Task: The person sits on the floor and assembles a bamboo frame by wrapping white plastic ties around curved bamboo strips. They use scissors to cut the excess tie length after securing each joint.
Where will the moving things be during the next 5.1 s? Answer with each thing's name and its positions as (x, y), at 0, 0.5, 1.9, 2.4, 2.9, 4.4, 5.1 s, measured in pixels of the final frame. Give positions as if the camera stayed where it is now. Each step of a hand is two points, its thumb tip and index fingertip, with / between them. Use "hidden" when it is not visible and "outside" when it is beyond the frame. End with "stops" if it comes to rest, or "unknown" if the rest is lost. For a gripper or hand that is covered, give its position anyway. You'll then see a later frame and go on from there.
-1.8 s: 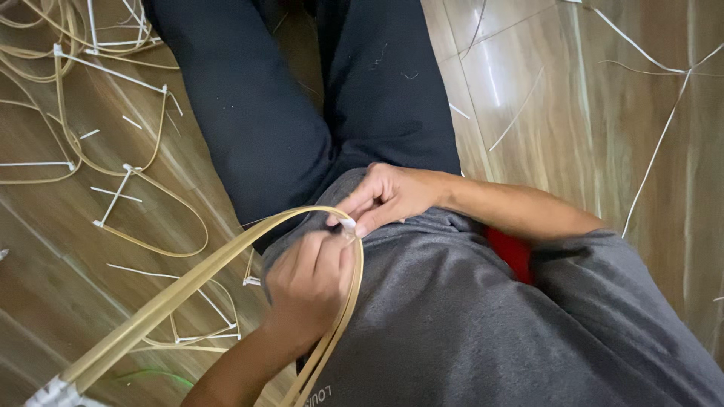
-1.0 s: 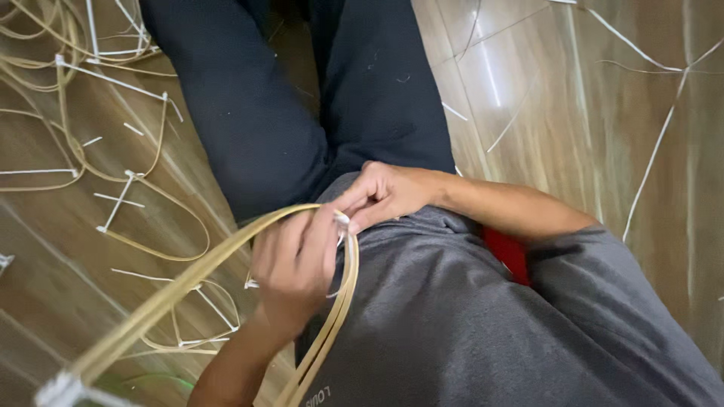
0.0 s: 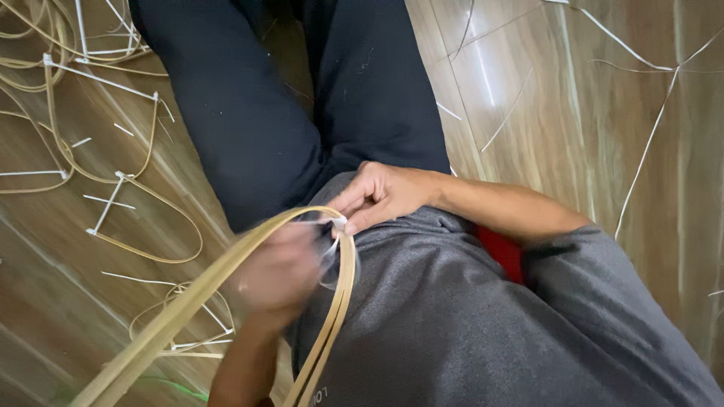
curved bamboo frame with white bindings: (296, 211) (291, 210) (276, 191) (266, 203) (265, 188) outside outside
black scissors: hidden hidden hidden hidden hidden (431, 117) (175, 213)
white plastic tie: (326, 243) (276, 238) (239, 202) (202, 200) (203, 192) (180, 93) (141, 90)
left hand: (314, 215)/(308, 223) (310, 208)/(307, 205) (227, 200)/(232, 202) (176, 188)/(179, 197) (239, 238)/(249, 222) outside/(30, 316) (16, 330)/(68, 325)
right hand: (349, 229)/(320, 218) (342, 231)/(314, 220) (295, 222)/(283, 219) (299, 224)/(286, 229) (285, 214)/(260, 201) (425, 131)/(438, 131) (217, 236)/(212, 191)

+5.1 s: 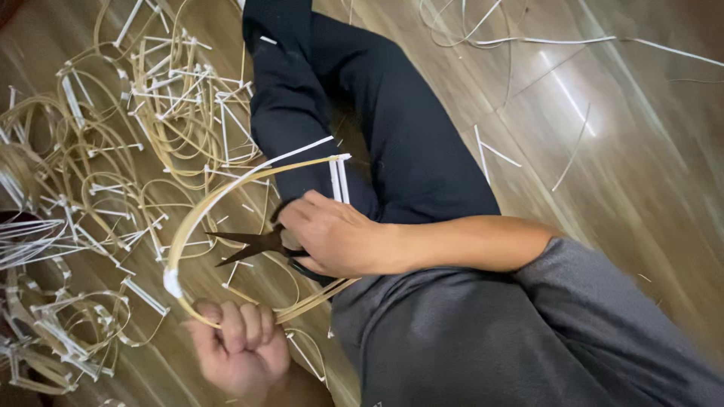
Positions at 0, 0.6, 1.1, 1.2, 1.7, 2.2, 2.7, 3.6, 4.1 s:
curved bamboo frame with white bindings: (179, 246) (187, 259) (183, 252) (186, 250) (175, 277) (135, 284) (207, 244) (217, 247) (227, 244)
black scissors: (265, 242) (251, 240) (248, 265) (246, 261) (258, 288) (444, 78) (467, 142) (491, 157) (491, 157)
white plastic tie: (243, 176) (232, 200) (298, 217) (314, 229) (316, 154) (316, 154) (316, 154) (296, 157) (256, 263)
left hand: (191, 320)/(214, 318) (197, 333)/(227, 324) (195, 337)/(225, 325) (195, 338)/(225, 326) (194, 351)/(214, 374) (168, 349)/(192, 352) (239, 302)/(247, 295) (254, 296)/(260, 304) (312, 270)/(304, 269)
right hand: (295, 262)/(290, 231) (282, 261)/(275, 225) (276, 283)/(273, 247) (271, 282)/(272, 246) (263, 315)/(283, 293) (420, 99)/(449, 103) (468, 154)/(484, 148) (330, 167)/(328, 139) (287, 254)/(280, 226)

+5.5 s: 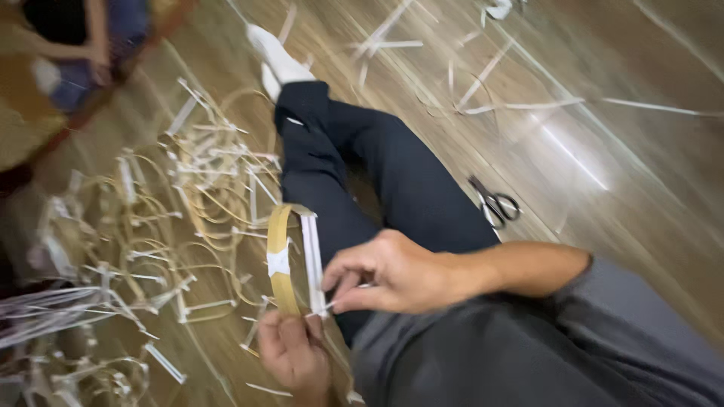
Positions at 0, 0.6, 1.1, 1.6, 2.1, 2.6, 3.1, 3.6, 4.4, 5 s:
curved bamboo frame with white bindings: (278, 251) (295, 246) (306, 247) (313, 242) (299, 245) (312, 247) (307, 251) (363, 254) (351, 195) (289, 214)
white plastic tie: (328, 306) (328, 278) (328, 277) (332, 277) (310, 280) (305, 279) (297, 279) (282, 265) (227, 274) (305, 266)
left hand: (291, 315)/(290, 311) (297, 301)/(301, 301) (299, 301)/(307, 305) (301, 300)/(312, 303) (284, 300)/(298, 302) (300, 299)/(310, 308) (293, 303)/(303, 306) (323, 301)/(336, 308) (329, 289)/(341, 276) (270, 268)/(277, 275)
right hand: (341, 308)/(328, 290) (334, 294)/(333, 285) (335, 286)/(333, 278) (337, 286)/(336, 280) (319, 292)/(315, 278) (327, 288)/(317, 270) (323, 287)/(316, 269) (283, 263)/(282, 247) (336, 291)/(301, 254) (375, 307)/(332, 280)

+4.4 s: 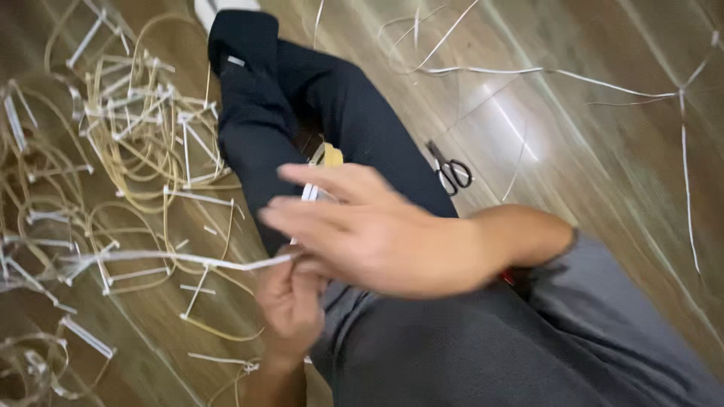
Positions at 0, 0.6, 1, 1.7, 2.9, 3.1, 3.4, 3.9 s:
curved bamboo frame with white bindings: (330, 158) (255, 176) (292, 214) (259, 198) (286, 204) (258, 187) (278, 187) (244, 205)
white plastic tie: (187, 259) (303, 246) (304, 250) (271, 254) (227, 280) (189, 295) (244, 276) (287, 259)
left hand: (303, 263)/(316, 249) (233, 239)/(242, 247) (253, 265)/(258, 273) (251, 254)/(254, 260) (270, 273)/(283, 259) (269, 254)/(274, 245) (289, 258)/(288, 258) (269, 265)/(269, 263)
right hand: (318, 271)/(279, 229) (356, 284)/(309, 255) (342, 250)/(331, 244) (284, 274)/(282, 260) (289, 248)/(284, 239) (304, 278)/(284, 254) (279, 283)/(267, 272) (305, 270)/(299, 266)

